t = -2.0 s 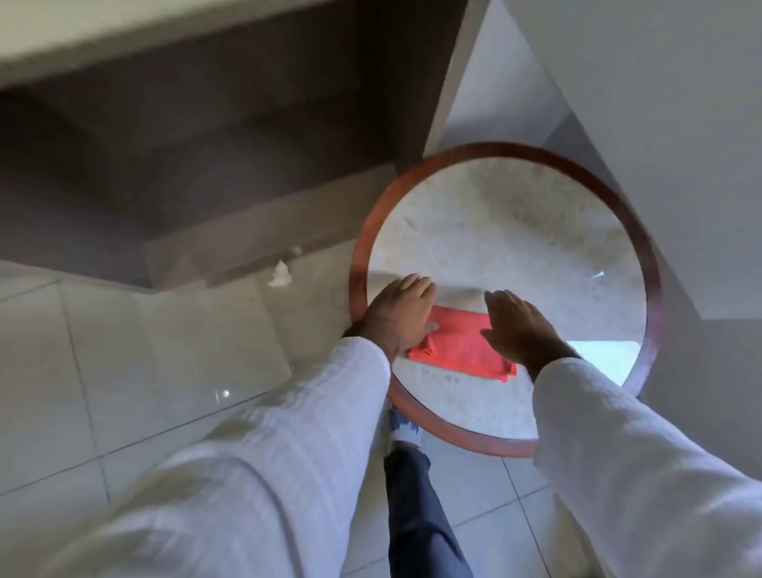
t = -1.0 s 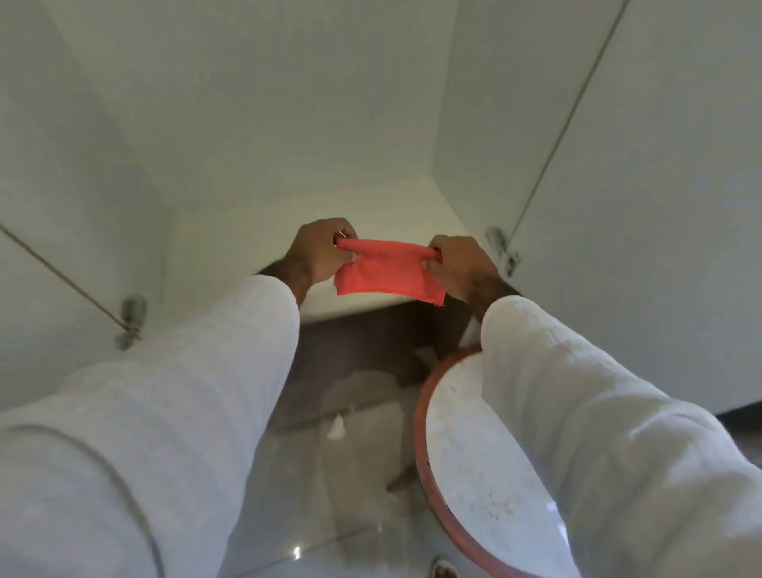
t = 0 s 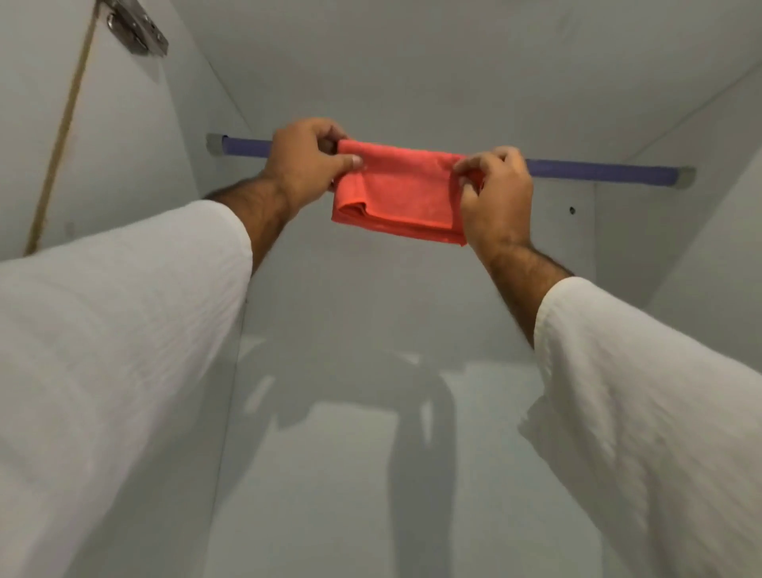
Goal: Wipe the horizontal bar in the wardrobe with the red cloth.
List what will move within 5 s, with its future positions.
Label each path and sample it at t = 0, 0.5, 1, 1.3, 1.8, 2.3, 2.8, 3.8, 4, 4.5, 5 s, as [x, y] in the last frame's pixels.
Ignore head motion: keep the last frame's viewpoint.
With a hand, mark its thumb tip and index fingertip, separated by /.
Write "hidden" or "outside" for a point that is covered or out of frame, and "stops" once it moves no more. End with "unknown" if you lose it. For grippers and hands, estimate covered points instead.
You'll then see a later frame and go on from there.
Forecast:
red folded cloth: [402, 191] [389, 161] [380, 164] [387, 165] [543, 178] [642, 190] [522, 181] [332, 156] [328, 168] [402, 395] outside
left hand: [357, 168]/[347, 152] [353, 140]/[341, 127] [287, 151]/[264, 128] [329, 148]/[300, 127] [465, 157]/[426, 131] [546, 175]/[507, 132] [415, 169]/[379, 127] [299, 133]/[294, 128] [306, 151]/[301, 152] [374, 366]/[368, 365] outside
right hand: [478, 182]/[461, 174] [417, 136]/[416, 137] [348, 153]/[357, 131] [358, 157]/[365, 131] [514, 164]/[518, 140] [616, 172]/[626, 145] [492, 162]/[504, 133] [332, 174]/[327, 116] [350, 181]/[367, 138] [457, 388]/[467, 380] outside

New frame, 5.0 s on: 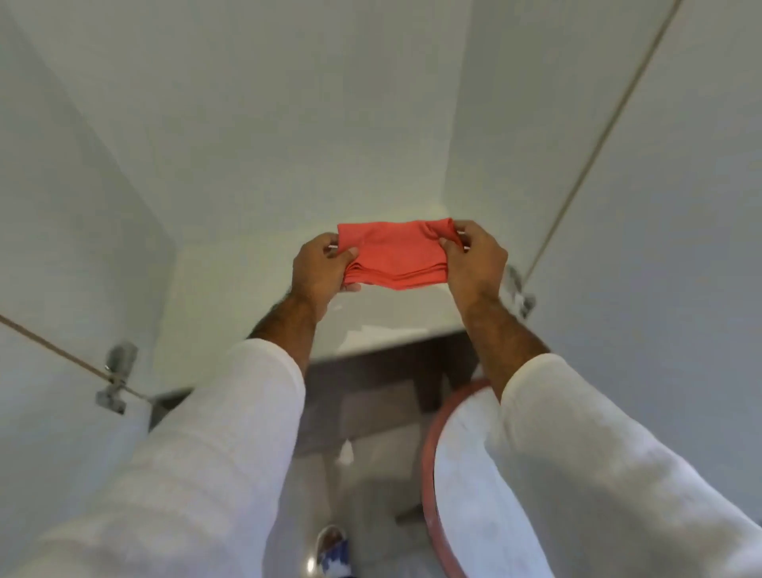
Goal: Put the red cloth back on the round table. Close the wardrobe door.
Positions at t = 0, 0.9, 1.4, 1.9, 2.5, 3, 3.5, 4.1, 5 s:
red folded cloth: [396, 253] [515, 529] [545, 572] hidden hidden hidden hidden hidden hidden
wardrobe door with handle and lock: [667, 262] [667, 262] [667, 262] [667, 262] outside outside outside outside hidden
left hand: [354, 251]/[349, 245] [479, 509]/[471, 491] [504, 386]/[479, 338] unknown
right hand: [445, 241]/[446, 228] [553, 540]/[562, 524] [510, 412]/[550, 371] unknown

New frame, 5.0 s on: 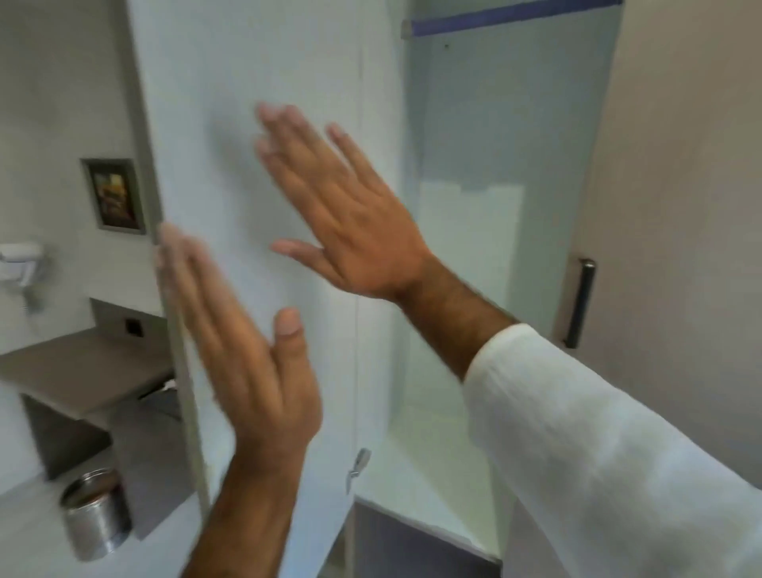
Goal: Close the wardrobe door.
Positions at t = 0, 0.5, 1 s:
wardrobe door with handle, no lock: [256, 262] [262, 294] [427, 258]
left hand: [272, 306]/[193, 256] [223, 344]/[160, 302] [430, 286]/[418, 237]
right hand: [280, 227]/[281, 138] [139, 261]/[160, 190] [468, 247]/[469, 165]

